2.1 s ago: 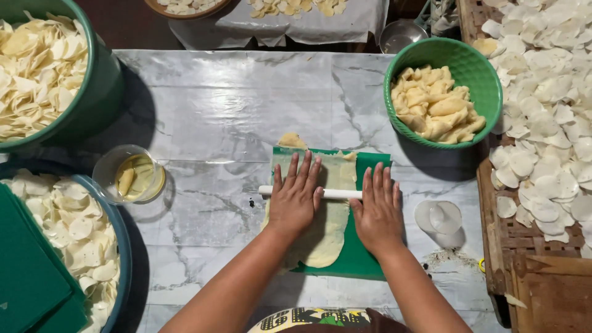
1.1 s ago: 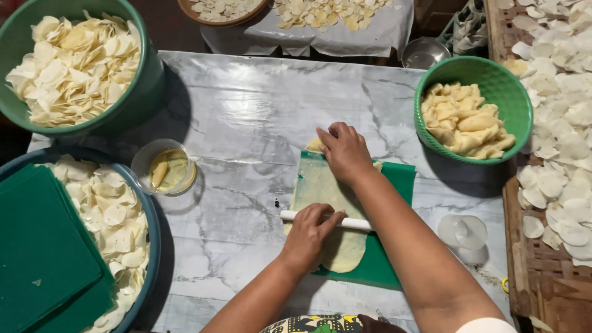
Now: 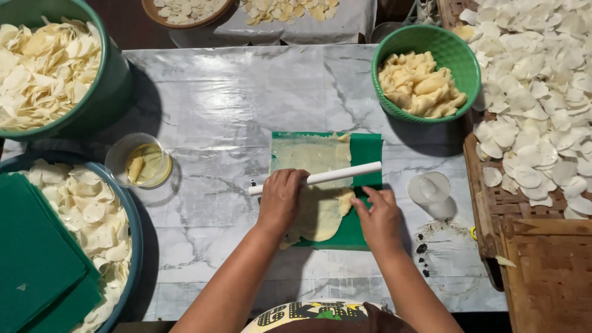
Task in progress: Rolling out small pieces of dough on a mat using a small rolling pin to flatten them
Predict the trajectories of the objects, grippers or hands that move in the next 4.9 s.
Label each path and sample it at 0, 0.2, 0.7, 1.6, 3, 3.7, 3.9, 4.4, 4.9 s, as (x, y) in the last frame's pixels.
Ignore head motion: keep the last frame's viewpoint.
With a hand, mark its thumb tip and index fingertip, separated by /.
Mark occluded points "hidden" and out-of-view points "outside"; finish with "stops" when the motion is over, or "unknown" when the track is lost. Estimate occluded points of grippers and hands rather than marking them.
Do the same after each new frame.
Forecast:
white rolling pin: (316, 179) (317, 185) (324, 186) (307, 166) (332, 184) (332, 180) (330, 179) (323, 195) (320, 201)
thin flattened dough sheet: (309, 189) (309, 189) (306, 177) (300, 176) (305, 174) (305, 174) (305, 173) stops
small dough scrap: (346, 201) (346, 201) (344, 192) (337, 190) (342, 192) hidden hidden hidden hidden
left hand: (304, 185)/(307, 174) (306, 191)/(310, 180) (315, 190)/(317, 164) (291, 173)/(289, 148) (319, 161)/(304, 135) (320, 173)/(312, 152) (312, 147)/(301, 117) (304, 177)/(295, 148) (303, 186)/(296, 158)
right hand: (354, 201)/(365, 191) (393, 191)/(395, 186) (351, 189)/(365, 164) (365, 191)/(365, 175) (351, 168)/(366, 143) (365, 189)/(361, 170) (363, 153)/(370, 133) (358, 181)/(370, 160) (352, 192)/(363, 165)

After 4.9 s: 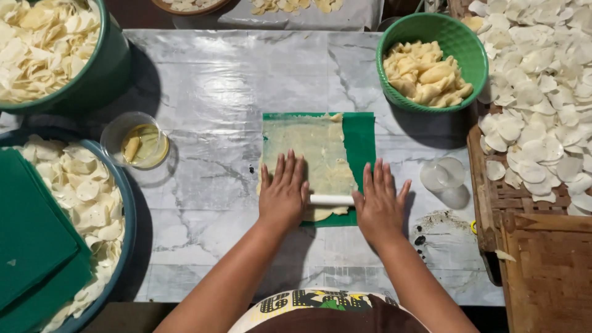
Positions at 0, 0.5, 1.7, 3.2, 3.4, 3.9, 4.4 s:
white rolling pin: (324, 200) (324, 228) (328, 148) (305, 147) (301, 173) (300, 186) (302, 201)
left hand: (307, 184)/(301, 156) (282, 229)/(301, 215) (308, 131)/(295, 108) (229, 110)/(219, 88) (263, 135)/(249, 111) (272, 172)/(254, 147) (274, 189)/(262, 163)
right hand: (355, 192)/(367, 165) (367, 239)/(354, 217) (332, 144)/(350, 116) (327, 159)/(317, 143) (310, 178)/(303, 163) (320, 168)/(330, 140) (328, 197)/(333, 169)

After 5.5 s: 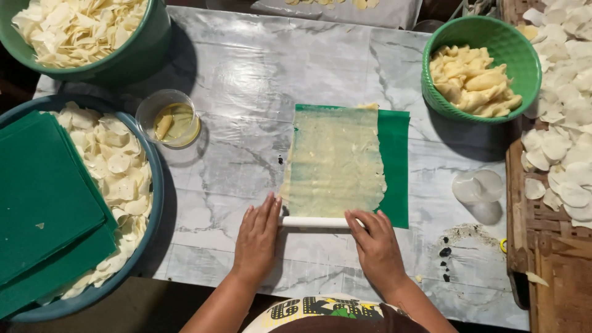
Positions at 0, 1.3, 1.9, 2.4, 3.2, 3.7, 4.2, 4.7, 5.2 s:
white rolling pin: (316, 222) (330, 187) (331, 187) (332, 186) (326, 180) (307, 182) (356, 150) (362, 155) (362, 138)
long dough piece: hidden (540, 44) outside (414, 150) (395, 152) (395, 152) (395, 152) (391, 141) (389, 139)
left hand: (273, 228)/(278, 200) (306, 161)/(299, 134) (305, 164)/(297, 136) (305, 165)/(295, 138) (255, 162)/(249, 140) (280, 184)/(293, 171) (341, 154)/(352, 139) (344, 155)/(359, 140) (349, 130)/(349, 101)
right hand: (359, 232)/(346, 213) (436, 100)/(445, 77) (578, 61)/outside (408, 149)/(411, 133) (399, 204)/(401, 195) (375, 204)/(372, 190) (393, 163)/(391, 148) (393, 170)/(390, 152) (394, 152)/(390, 134)

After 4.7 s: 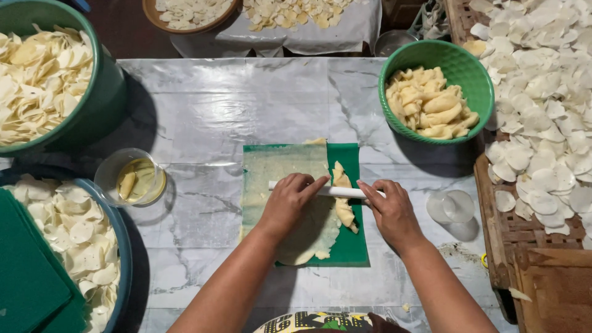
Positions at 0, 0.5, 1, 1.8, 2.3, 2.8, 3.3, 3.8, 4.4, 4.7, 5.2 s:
white rolling pin: (331, 191) (330, 174) (333, 178) (331, 176) (327, 178) (329, 181) (329, 190) (323, 177) (332, 198) (328, 189) (327, 189)
green plastic mat: (303, 203) (303, 203) (303, 203) (303, 203) (303, 203) (303, 203) (303, 203) (298, 194) (294, 218) stops
thin flattened dough sheet: (289, 203) (289, 203) (289, 203) (289, 203) (289, 203) (289, 203) (289, 203) (285, 197) (278, 217) stops
long dough piece: (343, 197) (343, 192) (341, 189) (336, 191) (335, 188) (335, 187) (332, 188) (333, 176) (325, 206) (322, 204) (320, 199)
left hand: (314, 194)/(325, 178) (316, 167)/(312, 139) (312, 174)/(304, 138) (309, 160)/(298, 134) (303, 162)/(287, 137) (306, 154)/(290, 127) (301, 178)/(288, 149) (303, 154)/(287, 129) (301, 175)/(284, 145) (295, 163)/(279, 138) (302, 169)/(288, 141)
right hand: (365, 202)/(359, 185) (363, 183)/(357, 166) (361, 187)/(361, 166) (350, 177)/(364, 148) (358, 184)/(357, 168) (351, 172)/(368, 148) (355, 199)/(361, 171) (340, 182)/(359, 153) (373, 207)/(366, 193) (354, 186)/(369, 159) (348, 185)/(366, 157)

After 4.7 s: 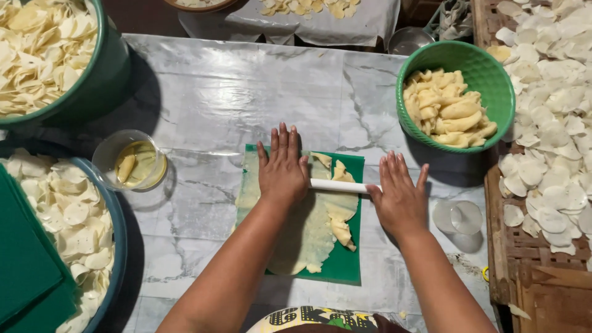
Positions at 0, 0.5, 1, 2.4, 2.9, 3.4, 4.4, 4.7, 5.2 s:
white rolling pin: (339, 186) (338, 186) (341, 177) (340, 174) (346, 180) (342, 201) (344, 205) (346, 194) (346, 194)
green plastic mat: (301, 212) (298, 210) (299, 216) (304, 207) (309, 197) (307, 202) (309, 194) (311, 202) (311, 202)
thin flattened dough sheet: (285, 210) (284, 208) (289, 214) (295, 205) (301, 198) (301, 203) (301, 191) stops
long dough piece: (341, 205) (340, 202) (341, 208) (343, 195) (349, 185) (346, 193) stops
left hand: (308, 157)/(293, 129) (314, 163)/(303, 133) (316, 146)/(299, 115) (321, 146)/(305, 119) (322, 178)/(310, 144) (319, 186)/(308, 155) (320, 193)/(310, 163) (323, 177)/(308, 147) (326, 158)/(307, 129)
right hand: (366, 185)/(383, 159) (360, 184)/(381, 157) (360, 189)/(367, 170) (354, 179)/(371, 151) (361, 204)/(374, 174) (363, 209)/(371, 179) (367, 219)/(369, 193) (384, 204)/(374, 190) (369, 174)/(374, 153)

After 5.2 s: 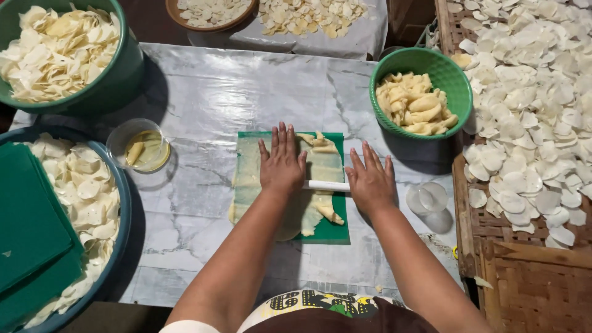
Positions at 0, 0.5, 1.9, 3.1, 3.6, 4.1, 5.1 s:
white rolling pin: (326, 186) (328, 193) (334, 170) (323, 200) (325, 203) (325, 206) (323, 197)
left hand: (307, 152)/(291, 127) (303, 173)/(289, 146) (288, 193)/(290, 169) (302, 191)/(292, 166) (303, 189)/(294, 162) (304, 195)/(295, 168) (305, 171)/(292, 145)
right hand: (346, 167)/(352, 151) (356, 204)/(349, 187) (341, 220)/(342, 213) (345, 185)/(354, 162) (342, 193)/(354, 167) (342, 209)/(351, 185) (339, 190)/(355, 167)

